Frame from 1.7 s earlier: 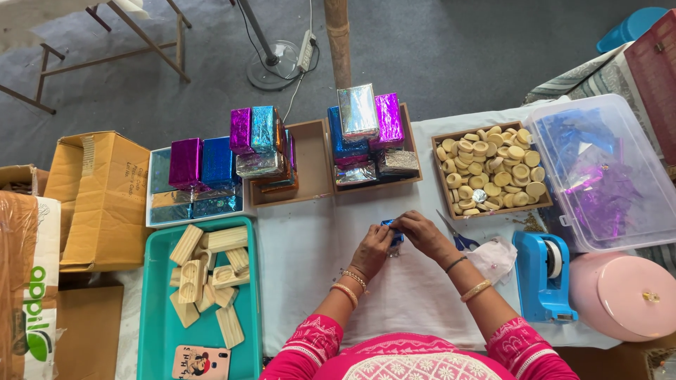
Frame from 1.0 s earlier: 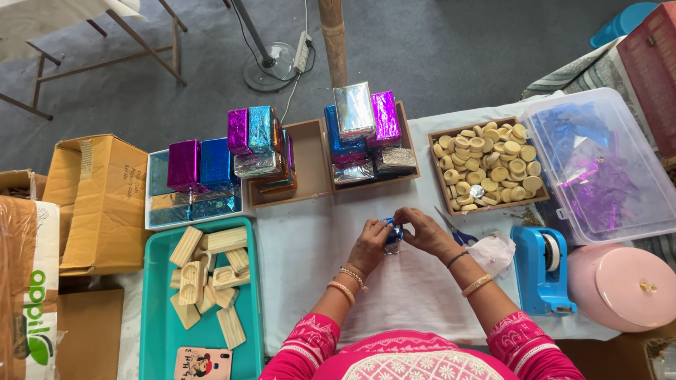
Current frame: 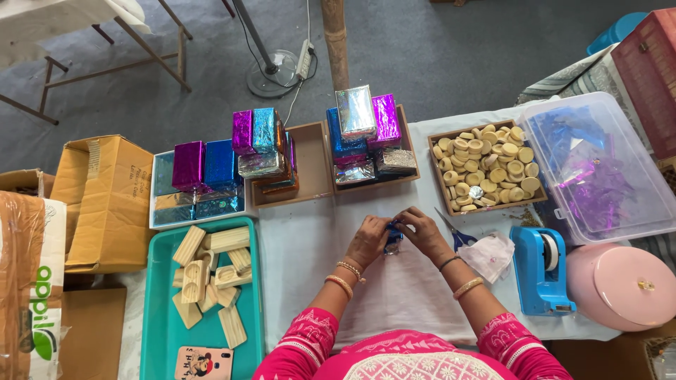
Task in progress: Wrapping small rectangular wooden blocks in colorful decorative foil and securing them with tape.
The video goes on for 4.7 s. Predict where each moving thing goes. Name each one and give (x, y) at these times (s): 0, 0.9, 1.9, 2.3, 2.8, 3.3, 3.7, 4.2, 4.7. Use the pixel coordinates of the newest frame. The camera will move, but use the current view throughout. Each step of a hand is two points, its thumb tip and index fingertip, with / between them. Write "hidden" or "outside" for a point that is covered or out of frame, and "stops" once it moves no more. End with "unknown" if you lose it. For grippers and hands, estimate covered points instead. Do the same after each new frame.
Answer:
right hand: (397, 226)/(397, 220) (400, 224)/(393, 214) (401, 222)/(395, 216) (399, 229)/(395, 214) (401, 224)/(397, 218) (401, 227)/(395, 219) (404, 226)/(398, 222) (399, 230)/(398, 224) (400, 245)/(397, 231)

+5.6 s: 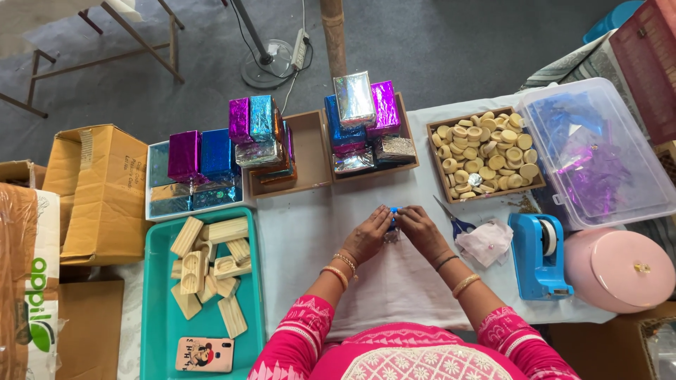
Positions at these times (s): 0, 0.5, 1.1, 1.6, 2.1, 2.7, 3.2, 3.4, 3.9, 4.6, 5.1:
piece of clear tape: hidden hidden hidden (562, 269) (560, 284) (556, 293) (466, 275) (409, 226) (390, 215) hidden hidden
right hand: (400, 224)/(396, 214) (478, 269)/(479, 258) (558, 271)/(561, 276) (565, 276)/(563, 272) (565, 286)/(572, 285) (559, 295)/(558, 293) (463, 278)/(465, 275) (411, 227)/(411, 229) (390, 213)/(393, 213) (395, 221)/(404, 209) (390, 224)/(386, 209)

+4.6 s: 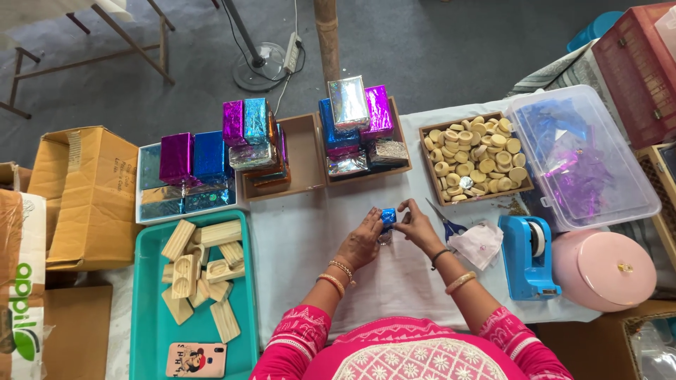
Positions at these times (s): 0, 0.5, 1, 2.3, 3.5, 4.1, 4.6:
blue foil-wrapped block: (388, 221) (386, 222) (379, 215) (381, 224) (373, 221) (377, 220) (380, 218)
left hand: (374, 240)/(381, 221) (377, 241)/(381, 218) (373, 218)/(365, 198) (365, 219)/(361, 200) (370, 225)/(373, 208) (370, 226)/(374, 206) (380, 222)/(376, 206)
right hand: (392, 223)/(401, 211) (387, 225)/(384, 211) (400, 233)/(401, 232) (381, 230)/(375, 212) (382, 230)/(380, 214) (385, 225)/(382, 218) (387, 220)/(399, 200)

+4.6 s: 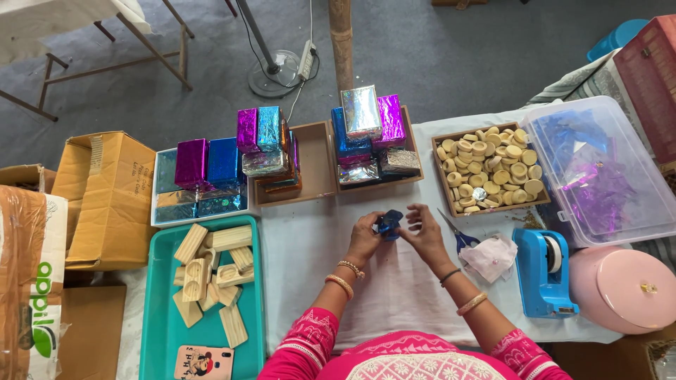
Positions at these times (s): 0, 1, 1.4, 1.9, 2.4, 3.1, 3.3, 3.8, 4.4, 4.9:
left hand: (390, 229)/(386, 213) (382, 217)/(382, 214) (386, 241)/(376, 216) (388, 235)/(381, 217) (387, 234)/(382, 220) (387, 228)/(382, 221) (385, 227)/(382, 222) (379, 230)/(372, 227) (377, 227)/(373, 228) (380, 235)/(376, 226)
right hand: (396, 228)/(408, 208) (391, 231)/(398, 208) (393, 230)/(395, 216) (399, 216)/(404, 212) (390, 222)/(388, 215) (396, 229)/(403, 215) (393, 230)/(400, 216) (388, 229)/(392, 217) (386, 231)/(391, 218) (386, 231)/(386, 209)

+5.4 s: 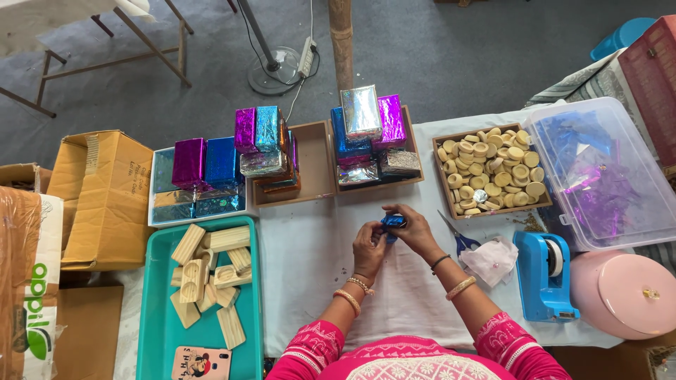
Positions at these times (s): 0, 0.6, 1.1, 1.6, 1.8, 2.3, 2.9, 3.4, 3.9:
blue-handled scissors: (458, 235) (460, 237) (461, 239) (453, 237) (430, 255) (408, 247) (401, 243) (398, 247) (463, 254)
small blue foil scrap: hidden hidden hidden hidden hidden hidden hidden (383, 215) (366, 228)
left hand: (385, 233)/(381, 224) (391, 224)/(384, 214) (388, 216)/(392, 212) (387, 213)/(391, 208) (386, 211)/(393, 206) (394, 214)/(397, 203) (388, 215)/(382, 195) (383, 216)/(376, 198) (366, 225)/(361, 217)
right hand: (389, 227)/(384, 206) (438, 224)/(438, 220) (470, 250)/(467, 234) (442, 251)/(449, 237) (424, 264)/(416, 257) (410, 250)/(388, 259) (397, 246)/(383, 253) (386, 257)/(384, 258) (456, 266)/(465, 251)

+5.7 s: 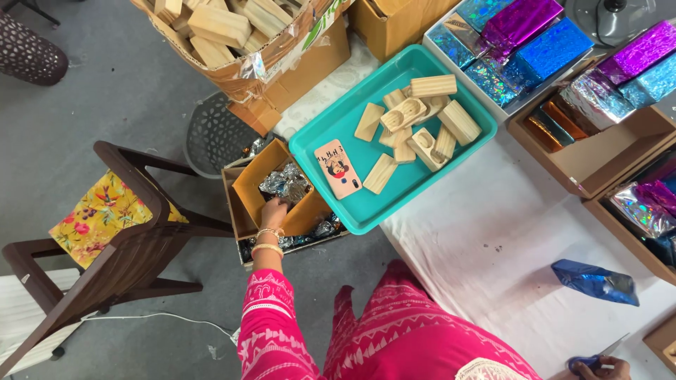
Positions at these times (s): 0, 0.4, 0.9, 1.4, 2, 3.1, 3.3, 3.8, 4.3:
blue foil-wrapped block: (596, 282) (596, 282) (596, 282) (592, 294) (593, 293) (594, 295) (596, 296) (593, 297) (589, 296)
blue-handled scissors: (595, 360) (596, 367) (596, 362) outside stops
left hand: (286, 203)/(288, 200) (257, 198)/(256, 195) (432, 275)/(437, 267) (576, 301)/(599, 272) (580, 285)/(591, 283) (577, 286)/(582, 283) (577, 292)/(586, 291) (567, 299)/(585, 295) (567, 298)/(580, 296)
right hand: (572, 356)/(603, 362) (572, 362)/(604, 369) (567, 355)/(589, 352) (585, 304)/(606, 297) (590, 301)/(615, 297) (584, 294)/(606, 286) (582, 297)/(599, 281) (593, 293)/(589, 284) (589, 302)/(589, 294)

